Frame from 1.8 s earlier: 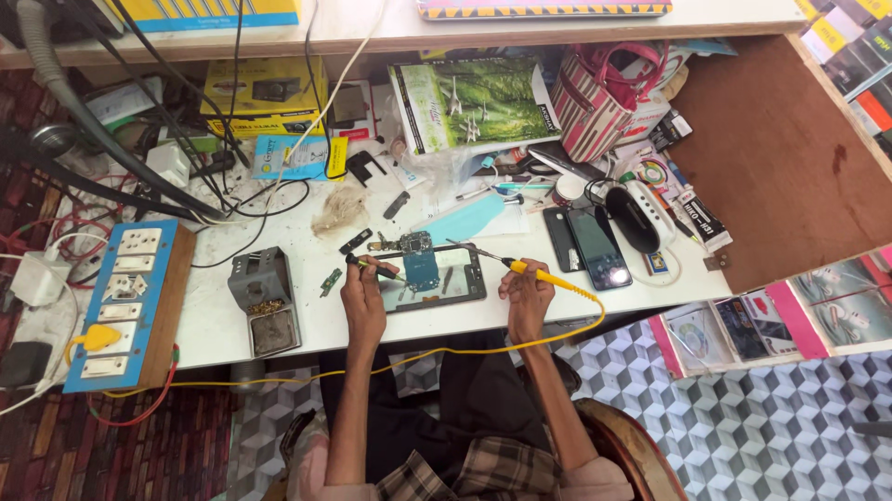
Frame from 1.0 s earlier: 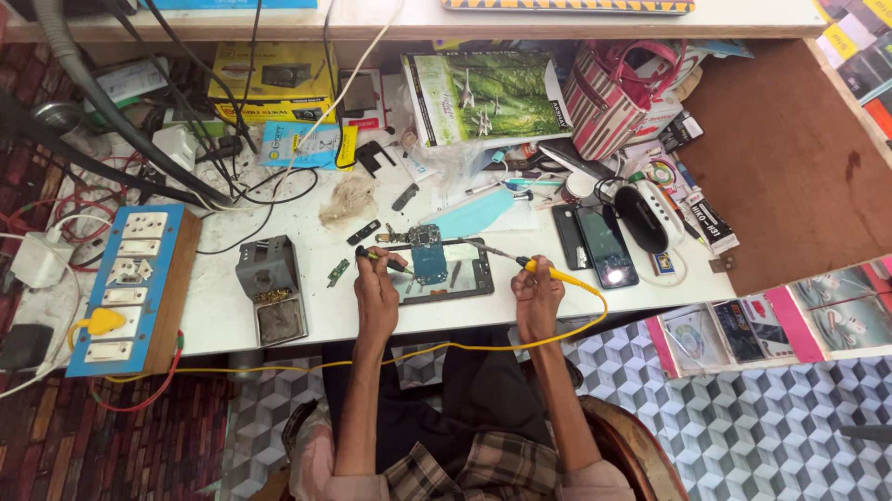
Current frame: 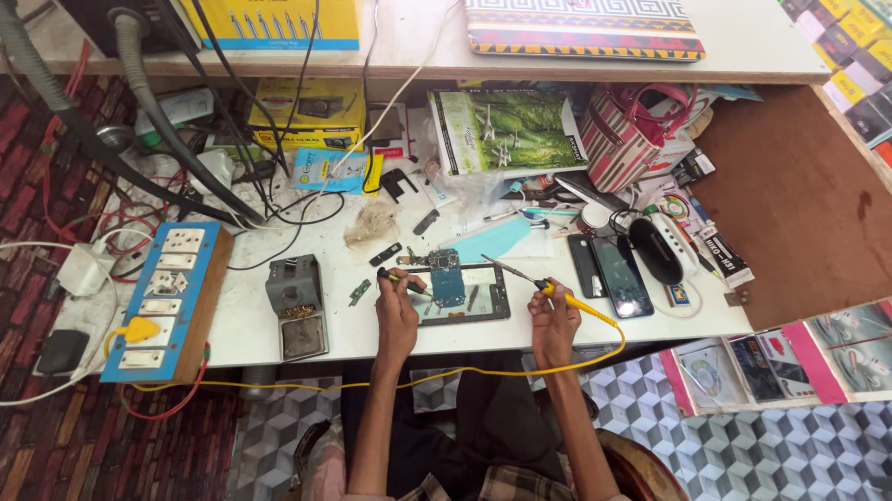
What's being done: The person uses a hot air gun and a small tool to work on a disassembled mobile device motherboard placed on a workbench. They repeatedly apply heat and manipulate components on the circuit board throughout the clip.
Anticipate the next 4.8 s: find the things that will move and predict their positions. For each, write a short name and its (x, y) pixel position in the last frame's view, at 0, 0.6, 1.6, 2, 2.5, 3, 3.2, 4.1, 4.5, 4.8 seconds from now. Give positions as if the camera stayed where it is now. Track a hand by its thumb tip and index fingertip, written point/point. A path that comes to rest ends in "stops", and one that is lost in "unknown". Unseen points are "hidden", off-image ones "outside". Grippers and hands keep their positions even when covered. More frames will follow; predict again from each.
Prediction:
yellow soldering iron: (552, 291) (548, 287) (554, 297) (566, 299) (552, 300) (551, 310) (550, 309) (546, 309) (554, 309) (557, 306)
right hand: (562, 288)/(549, 280) (548, 290)/(546, 280) (556, 299)/(556, 285) (567, 298)/(564, 290) (555, 291)/(551, 301) (555, 296)/(559, 315) (556, 295)/(555, 312) (555, 294)/(548, 311) (566, 296)/(555, 308) (564, 295)/(554, 306)

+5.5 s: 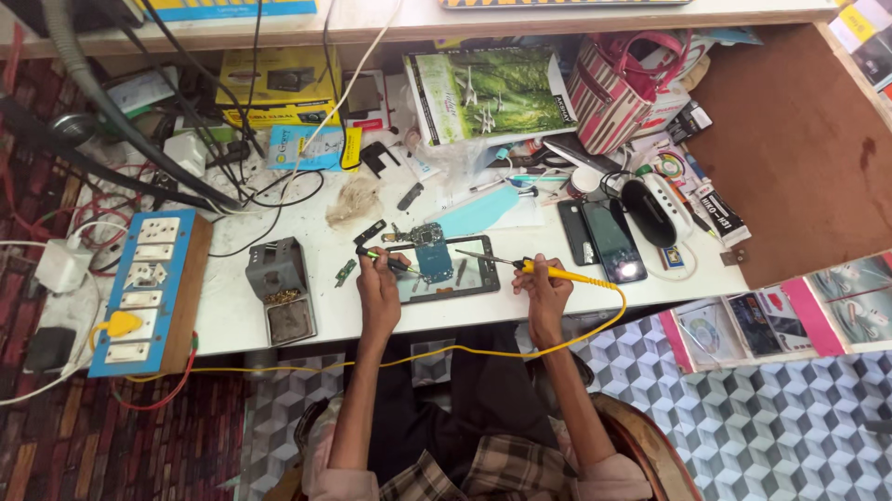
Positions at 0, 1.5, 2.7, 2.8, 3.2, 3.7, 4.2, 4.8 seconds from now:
black and green precision screwdriver: (387, 262) (372, 255) (366, 256) (367, 255) (377, 256) (376, 259) (380, 260) (390, 262)
left hand: (382, 258)/(389, 257) (362, 252)/(374, 249) (357, 251)/(367, 245) (359, 251)/(371, 246) (368, 250)/(382, 253) (364, 253)/(376, 247) (372, 253)/(382, 248) (381, 260)/(390, 251)

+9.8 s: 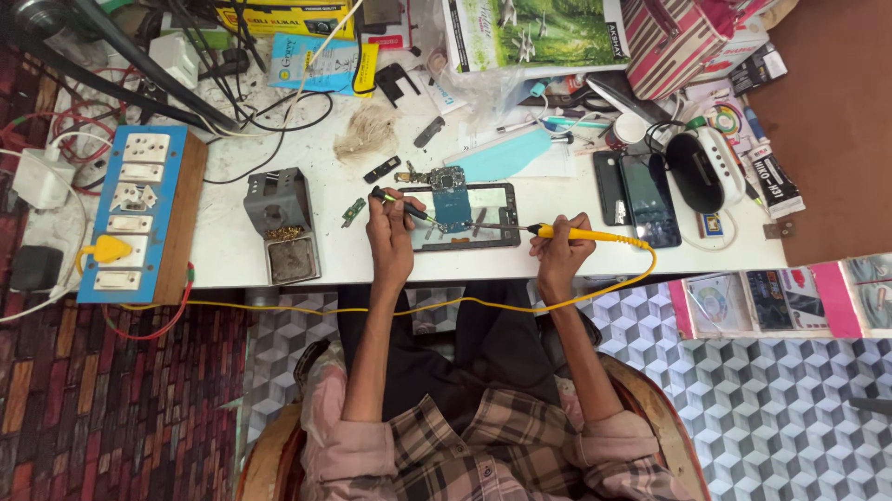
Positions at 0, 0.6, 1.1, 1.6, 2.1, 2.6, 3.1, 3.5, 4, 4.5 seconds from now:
yellow soldering iron: (552, 231) (539, 222) (528, 208) (524, 190) (513, 210) (520, 208) (515, 203) (511, 205) (515, 208) (530, 217)
black and green precision screwdriver: (404, 206) (405, 206) (408, 207) (411, 202) (410, 206) (392, 209) (401, 248) (410, 291) (426, 372) (394, 213)
left hand: (398, 198)/(404, 200) (400, 200)/(405, 201) (403, 200)/(408, 201) (406, 195)/(410, 194) (402, 198)/(408, 200) (390, 203)/(400, 205) (303, 479)/(335, 457) (311, 462)/(348, 439) (385, 350)/(416, 337) (392, 208)/(402, 200)
right hand: (562, 212)/(561, 231) (539, 202)/(551, 220) (508, 194)/(530, 209) (503, 170)/(517, 196) (500, 184)/(513, 215) (499, 189)/(514, 211) (497, 187)/(516, 211) (501, 189)/(519, 213) (502, 189)/(519, 214) (518, 198)/(536, 225)

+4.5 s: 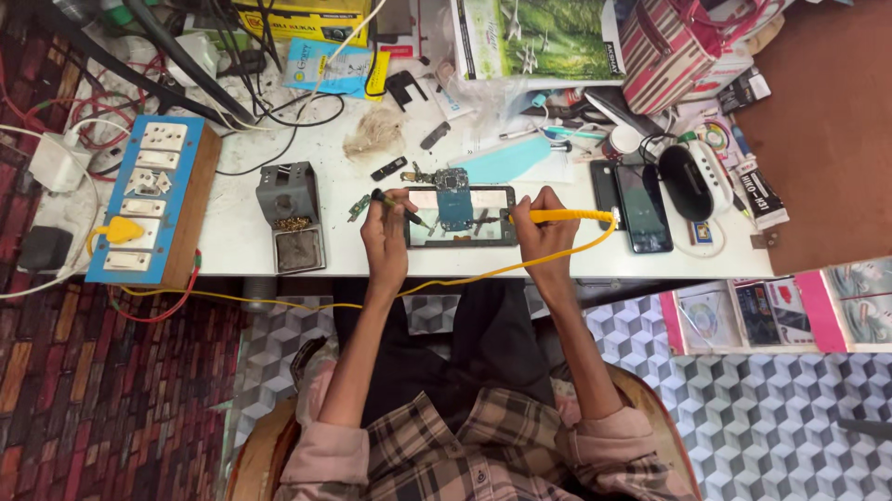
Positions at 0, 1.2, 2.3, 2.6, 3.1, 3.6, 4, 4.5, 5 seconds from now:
yellow soldering iron: (532, 216) (542, 230) (563, 221) (563, 217) (558, 216) (550, 226) (558, 228) (548, 226) (547, 230)
right hand: (522, 197)/(538, 223) (551, 213)/(548, 233) (575, 210)/(565, 216) (572, 211)/(560, 210) (571, 207)/(555, 211) (561, 210)/(548, 221) (568, 212)/(559, 221) (560, 211)/(550, 219) (556, 217)/(551, 225)

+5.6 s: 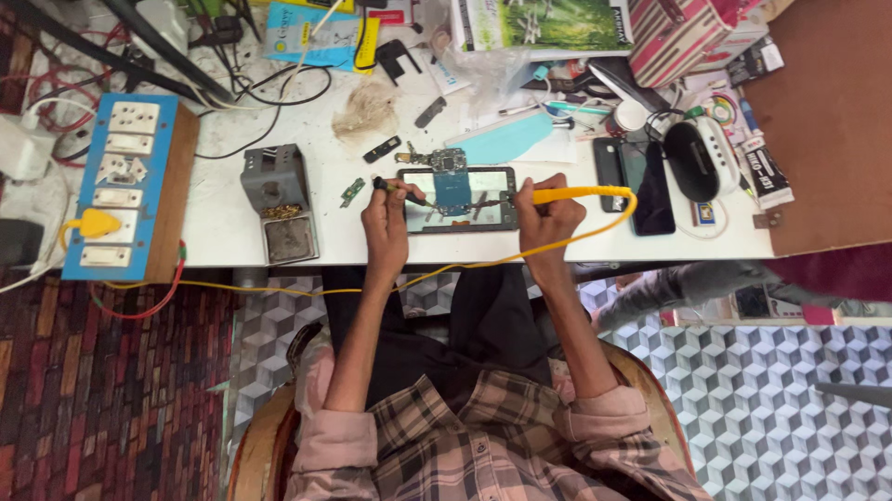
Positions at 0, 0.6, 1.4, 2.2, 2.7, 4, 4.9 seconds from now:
yellow soldering iron: (538, 196) (525, 194) (528, 178) (527, 204) (565, 199) (548, 202) (557, 207)
right hand: (525, 180)/(531, 197) (510, 179)/(521, 202) (507, 168)/(521, 179) (513, 185)/(524, 207) (575, 187)/(569, 197) (535, 187)/(543, 200) (567, 190)/(562, 200)

